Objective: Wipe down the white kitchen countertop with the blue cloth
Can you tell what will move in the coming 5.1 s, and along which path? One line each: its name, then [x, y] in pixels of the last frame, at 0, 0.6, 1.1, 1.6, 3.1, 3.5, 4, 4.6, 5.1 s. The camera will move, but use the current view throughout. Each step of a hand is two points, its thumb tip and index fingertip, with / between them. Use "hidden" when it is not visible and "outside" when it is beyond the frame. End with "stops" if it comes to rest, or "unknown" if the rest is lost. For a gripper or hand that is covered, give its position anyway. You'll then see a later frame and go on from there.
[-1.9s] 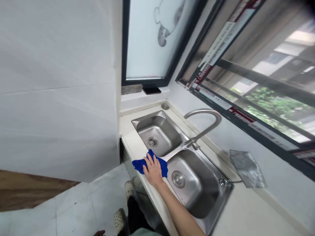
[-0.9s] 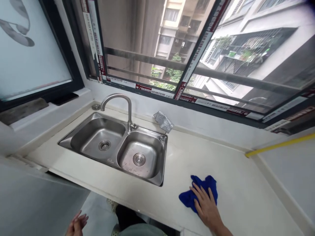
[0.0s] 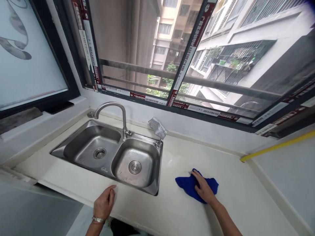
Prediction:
blue cloth: [197, 186] [192, 182] [195, 187] [196, 187] hidden [184, 191] [179, 161] [180, 168] [183, 200]
right hand: [198, 185]/[193, 173] [200, 179]/[202, 181] [210, 180]/[212, 174] [185, 182]/[191, 175] unknown

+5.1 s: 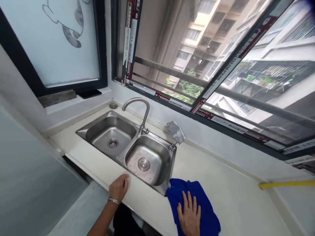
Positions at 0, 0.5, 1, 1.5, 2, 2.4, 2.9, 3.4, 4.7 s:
blue cloth: [192, 207] [193, 197] [193, 166] [193, 155] [193, 155] [189, 172] [201, 224] outside [166, 213]
left hand: [125, 180]/[128, 177] [125, 180]/[128, 178] [125, 179]/[127, 178] [124, 180]/[125, 179] [125, 179]/[127, 178] [126, 179]/[128, 178] [127, 180]/[129, 180] [111, 166]/[113, 164] [111, 168]/[113, 166]
right hand: [180, 205]/[184, 193] [181, 192]/[184, 182] [184, 161]/[187, 157] [183, 147]/[189, 145] [183, 150]/[188, 147] [179, 166]/[183, 161] [192, 219]/[194, 206] outside [144, 226]/[149, 206]

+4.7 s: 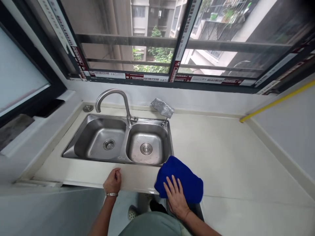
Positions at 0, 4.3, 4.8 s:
right hand: [166, 199]/[163, 183] [185, 197]/[174, 185] [168, 200]/[164, 183]

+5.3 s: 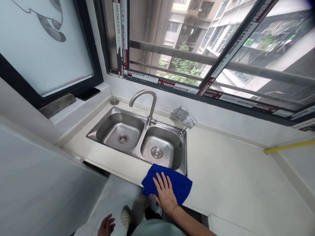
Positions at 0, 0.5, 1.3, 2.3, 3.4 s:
blue cloth: [166, 184] [164, 183] [186, 186] outside outside
left hand: [108, 212]/[110, 211] [123, 164]/[125, 162] [124, 157]/[123, 155] [130, 159]/[131, 157] [131, 161]/[133, 158]
right hand: [156, 192]/[153, 178] [151, 193]/[152, 176] [178, 199]/[180, 179] outside outside

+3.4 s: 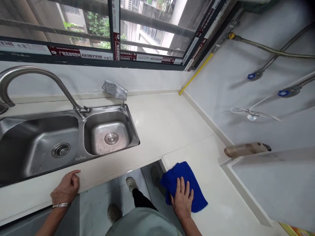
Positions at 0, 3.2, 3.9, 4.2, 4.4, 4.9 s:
blue cloth: [183, 187] [198, 214] [178, 174] [175, 164] [173, 160] [175, 169]
right hand: [175, 192]/[179, 179] [185, 213]/[195, 203] [168, 178]/[175, 167] [162, 167]/[169, 157] [160, 165]/[168, 154] [167, 177]/[170, 164]

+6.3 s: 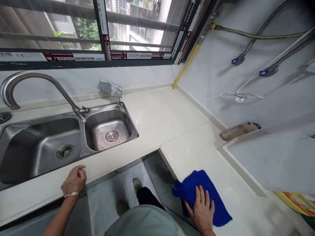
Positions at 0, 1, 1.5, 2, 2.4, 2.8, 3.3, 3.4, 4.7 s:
blue cloth: [202, 199] [187, 141] [200, 142] [194, 142] [201, 130] [203, 124] [192, 119] [184, 118] [162, 138]
right hand: [188, 198]/[197, 186] [180, 143]/[183, 135] [193, 142]/[199, 138] [187, 142]/[190, 136] [195, 130]/[197, 126] [197, 122]/[200, 120] [183, 116]/[190, 116] [176, 115]/[182, 114] [156, 144]/[156, 135]

